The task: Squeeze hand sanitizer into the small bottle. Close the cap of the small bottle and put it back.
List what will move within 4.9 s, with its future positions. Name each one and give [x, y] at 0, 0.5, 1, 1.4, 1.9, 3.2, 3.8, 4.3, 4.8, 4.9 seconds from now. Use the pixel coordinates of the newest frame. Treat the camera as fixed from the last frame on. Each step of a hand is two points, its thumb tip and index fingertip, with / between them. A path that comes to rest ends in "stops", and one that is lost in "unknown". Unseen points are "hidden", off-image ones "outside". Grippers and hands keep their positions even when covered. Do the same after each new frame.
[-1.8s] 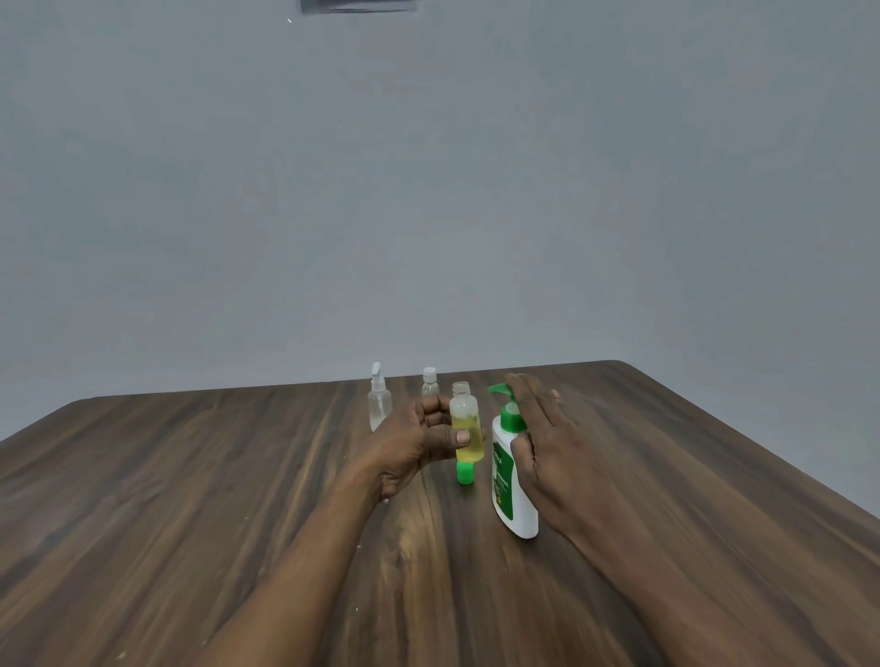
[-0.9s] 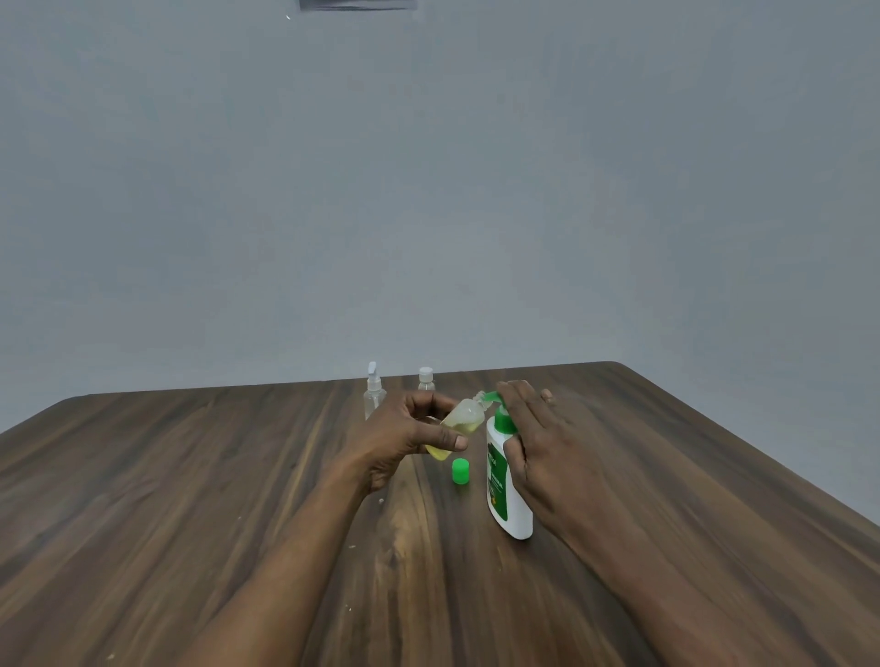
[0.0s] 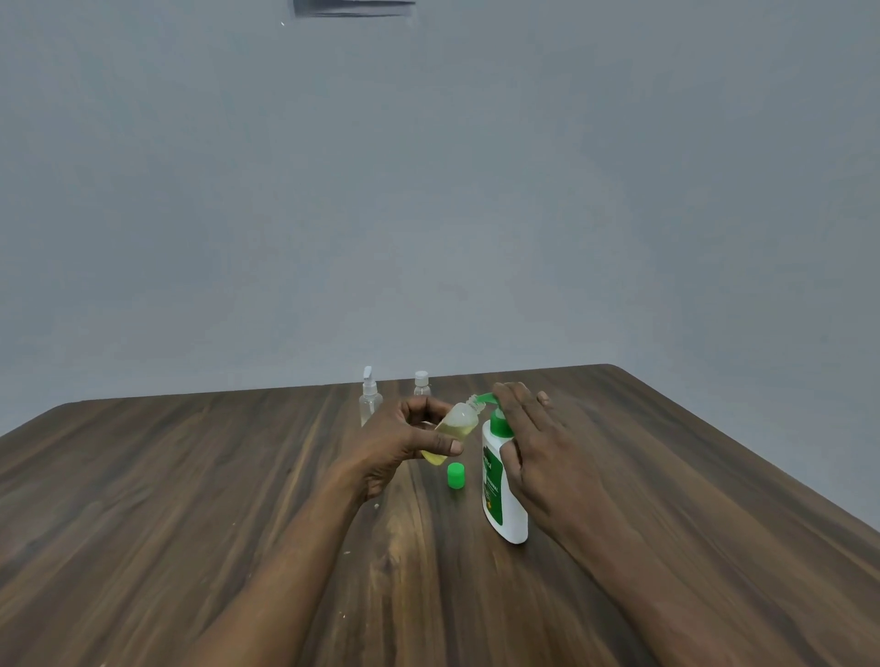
small cylindrical bottle with yellow liquid: [451, 430] [452, 431] [451, 430] [449, 429] [450, 430] [458, 441] [422, 483] [418, 485] [419, 493] [420, 495]
white and green sanitizer pump bottle: [505, 476] [504, 476] [503, 476] [504, 476] [504, 476] [506, 476] [506, 473] [552, 448] [572, 448] [565, 446]
left hand: [461, 454]/[460, 422] [462, 453]/[461, 422] [460, 454]/[458, 422] [458, 453]/[457, 419] [459, 453]/[459, 421] [463, 455]/[465, 430] [430, 503]/[422, 473] [428, 505]/[414, 475] [430, 514]/[419, 485] [430, 514]/[419, 485]
right hand: [512, 438]/[499, 386] [508, 439]/[495, 385] [509, 436]/[497, 388] [511, 434]/[499, 379] [505, 432]/[495, 377] [497, 441]/[501, 375] [477, 475]/[545, 398] [536, 453]/[579, 396] [553, 433]/[612, 390] [555, 404]/[592, 364]

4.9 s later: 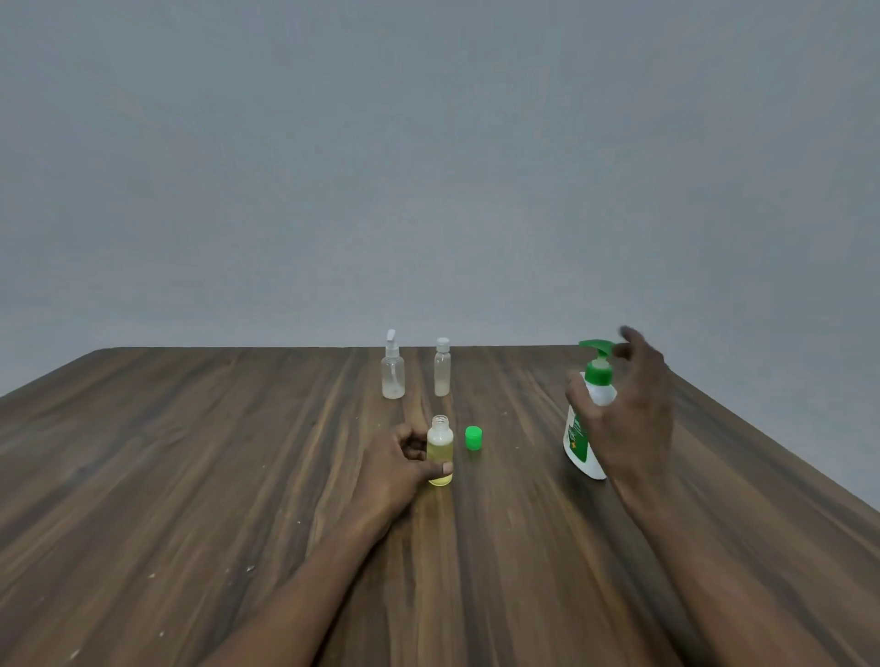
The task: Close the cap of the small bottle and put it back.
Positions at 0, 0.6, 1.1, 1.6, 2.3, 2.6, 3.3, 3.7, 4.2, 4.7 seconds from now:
small cylindrical bottle with yellow liquid: [440, 452] [436, 451] [436, 453] [437, 453] [435, 452] [435, 452] [436, 453] [435, 454] [448, 440] [488, 370]
green bottle cap: [473, 437] [468, 412] [436, 413] [434, 416] [436, 414] [432, 424] [432, 413] [436, 414] [452, 402] [488, 342]
left hand: [449, 471]/[439, 443] [446, 471]/[434, 445] [448, 472]/[434, 444] [447, 471]/[435, 443] [446, 472]/[436, 444] [447, 472]/[435, 444] [445, 472]/[434, 446] [449, 476]/[441, 442] [441, 436]/[411, 410] [400, 426]/[400, 429]
right hand: [579, 373]/[621, 336] [466, 425]/[454, 402] [444, 414]/[425, 405] [433, 422]/[427, 407] [410, 419]/[439, 409] [406, 414]/[451, 410] [426, 425]/[437, 412] [417, 416]/[431, 401] [447, 405]/[448, 397] [501, 344]/[497, 338]

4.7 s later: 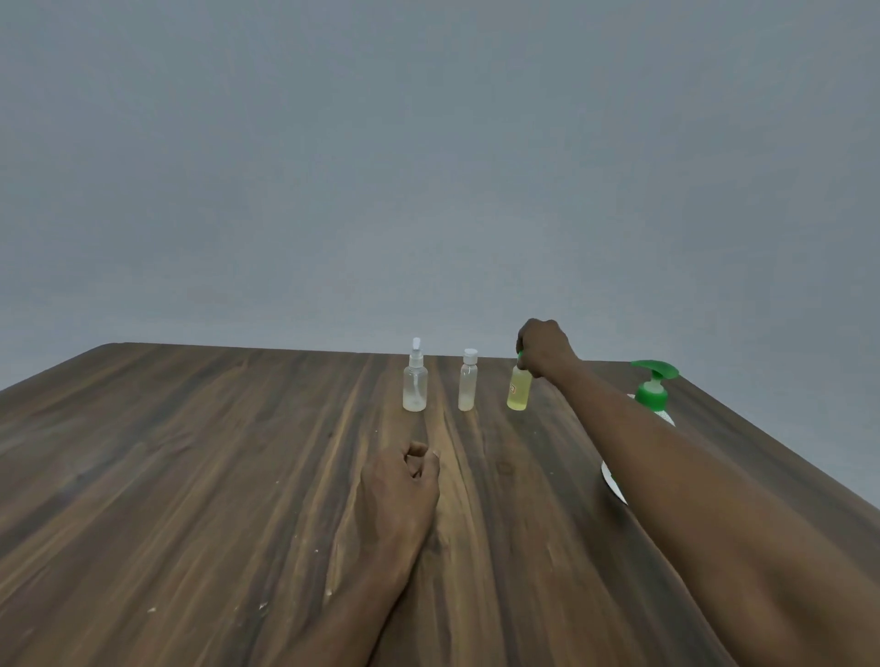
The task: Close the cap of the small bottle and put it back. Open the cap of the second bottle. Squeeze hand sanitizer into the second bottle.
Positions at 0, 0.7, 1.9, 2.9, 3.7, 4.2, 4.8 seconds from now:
clear oval bottle: [467, 385] [467, 385] [478, 481] [474, 493] [472, 483] stops
white bottle cap: [470, 355] [470, 355] [480, 435] hidden [503, 457] stops
left hand: [429, 446]/[428, 448] [420, 450]/[415, 438] [477, 480]/[481, 463] [478, 500]/[476, 466] [476, 500]/[467, 471] stops
right hand: [534, 359]/[528, 351] [539, 350]/[531, 347] [473, 434]/[485, 439] [478, 437]/[484, 450] [504, 452]/[503, 449] [608, 408]/[601, 404] [603, 435]/[663, 381]

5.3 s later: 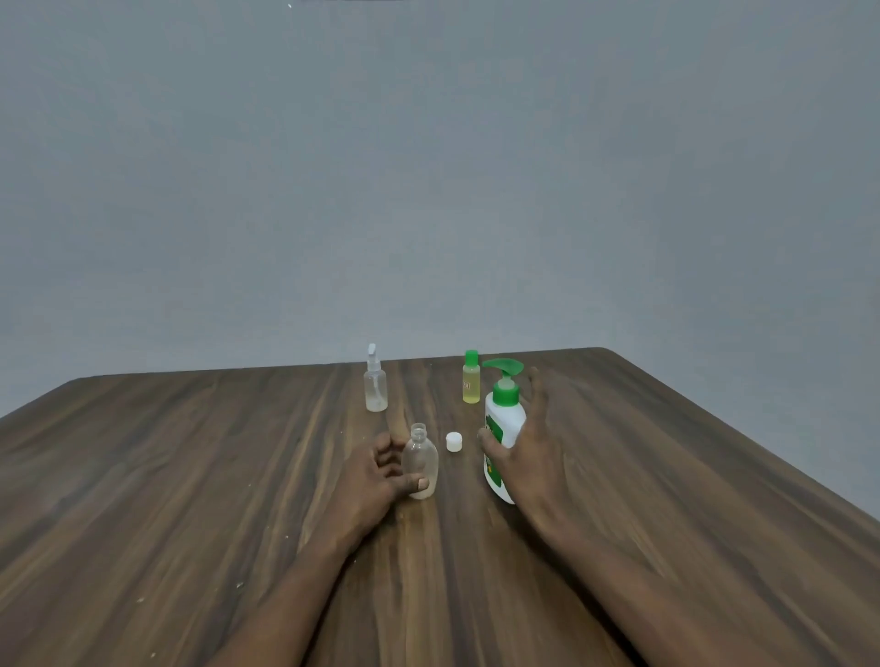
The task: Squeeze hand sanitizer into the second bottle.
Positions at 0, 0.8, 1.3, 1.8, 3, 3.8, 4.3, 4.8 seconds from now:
white and green sanitizer pump bottle: [505, 441] [521, 431] [510, 432] [507, 435] stops
clear oval bottle: [419, 463] [440, 385] [442, 399] [452, 398] stops
left hand: [428, 485]/[419, 452] [442, 400]/[446, 374] [442, 415]/[452, 391] [454, 414]/[458, 386] [449, 421]/[455, 393] stops
right hand: [482, 429]/[533, 367] [486, 405]/[507, 349] [486, 407]/[503, 352] [484, 406]/[501, 356] [486, 401]/[497, 357] [488, 398]/[500, 357] stops

